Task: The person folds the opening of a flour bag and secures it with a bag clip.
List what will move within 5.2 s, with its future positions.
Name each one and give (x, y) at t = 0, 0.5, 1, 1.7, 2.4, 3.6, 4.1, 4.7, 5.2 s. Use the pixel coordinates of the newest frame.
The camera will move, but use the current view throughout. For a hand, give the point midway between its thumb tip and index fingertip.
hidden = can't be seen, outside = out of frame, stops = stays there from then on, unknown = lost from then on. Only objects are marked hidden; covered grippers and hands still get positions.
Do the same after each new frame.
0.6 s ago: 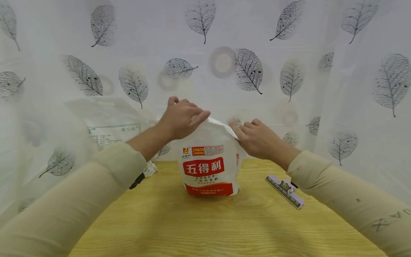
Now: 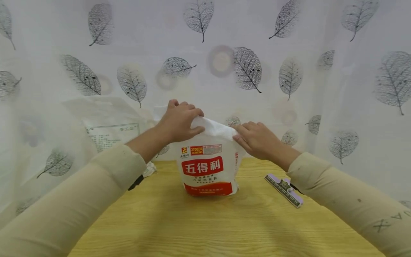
dark metal bag clip: (283, 190) (283, 190) (283, 190) (283, 190) (283, 190) (281, 191) (280, 188) (277, 170) (271, 145)
left hand: (204, 123) (193, 116) (188, 113) (207, 123) (209, 125) (209, 125) (209, 123) (215, 124) (215, 124)
right hand: (233, 133) (238, 137) (239, 138) (240, 138) (254, 147) (285, 187) (280, 184) (273, 163) (273, 139)

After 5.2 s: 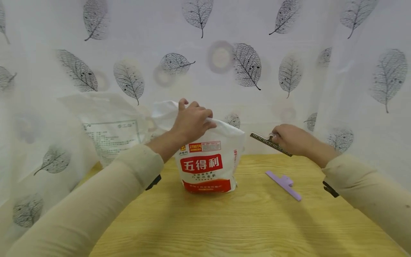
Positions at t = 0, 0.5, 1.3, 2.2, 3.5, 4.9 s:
dark metal bag clip: (270, 143) (265, 136) (253, 135) (238, 131) (213, 123) (216, 120)
left hand: (214, 122) (214, 122) (210, 120) (202, 119) (196, 118) (174, 114)
right hand: (272, 138) (268, 129) (257, 129) (243, 125) (218, 116) (230, 126)

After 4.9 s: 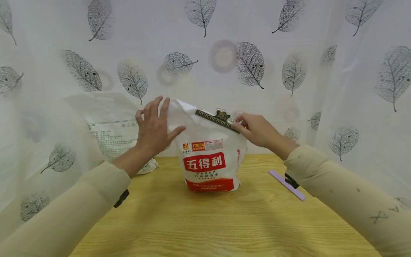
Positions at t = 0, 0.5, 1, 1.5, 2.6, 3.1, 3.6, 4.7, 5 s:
white flour bag with red label: (208, 148) (207, 147) (207, 147) (207, 147) (207, 146) (207, 145) (207, 144) (207, 140) (207, 139)
left hand: (177, 113) (170, 122) (171, 139) (181, 153) (191, 169) (192, 168) (192, 167) (190, 165) (190, 164)
right hand: (233, 125) (241, 140) (236, 151) (231, 162) (227, 177) (228, 176) (228, 175) (231, 173) (231, 172)

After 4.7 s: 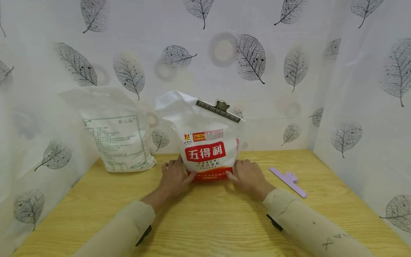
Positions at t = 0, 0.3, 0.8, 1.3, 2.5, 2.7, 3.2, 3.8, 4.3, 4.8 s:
white flour bag with red label: (206, 137) (206, 136) (205, 134) (205, 133) (205, 130) (205, 130) (206, 128) stops
right hand: (231, 170) (231, 169) (231, 168) (230, 167) (230, 162) (229, 161) (229, 159) (229, 158) (227, 160) (222, 165)

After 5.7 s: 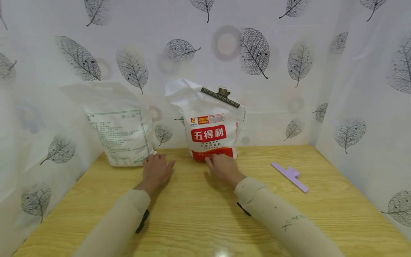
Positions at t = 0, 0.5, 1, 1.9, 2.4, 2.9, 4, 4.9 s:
left hand: (168, 158) (160, 160) (150, 161) (133, 166) (124, 164) (118, 159) (119, 159) (121, 164)
right hand: (208, 164) (202, 166) (194, 168) (180, 176) (174, 174) (159, 173) (152, 164) (153, 161)

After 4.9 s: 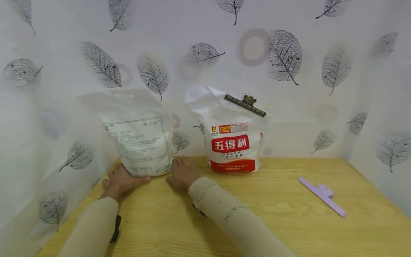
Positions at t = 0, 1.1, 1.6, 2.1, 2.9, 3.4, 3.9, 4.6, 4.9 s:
white flour bag with green print: (136, 132) (139, 137) (140, 138) (144, 140) (146, 140) (148, 141) (153, 141) (156, 142) (158, 142)
left hand: (137, 171) (139, 176) (140, 178) (143, 178) (149, 179) (150, 182) (153, 182) (156, 182) (158, 182)
right hand: (169, 169) (173, 179) (172, 182) (176, 185) (179, 182) (181, 181) (186, 184) (188, 184) (189, 182)

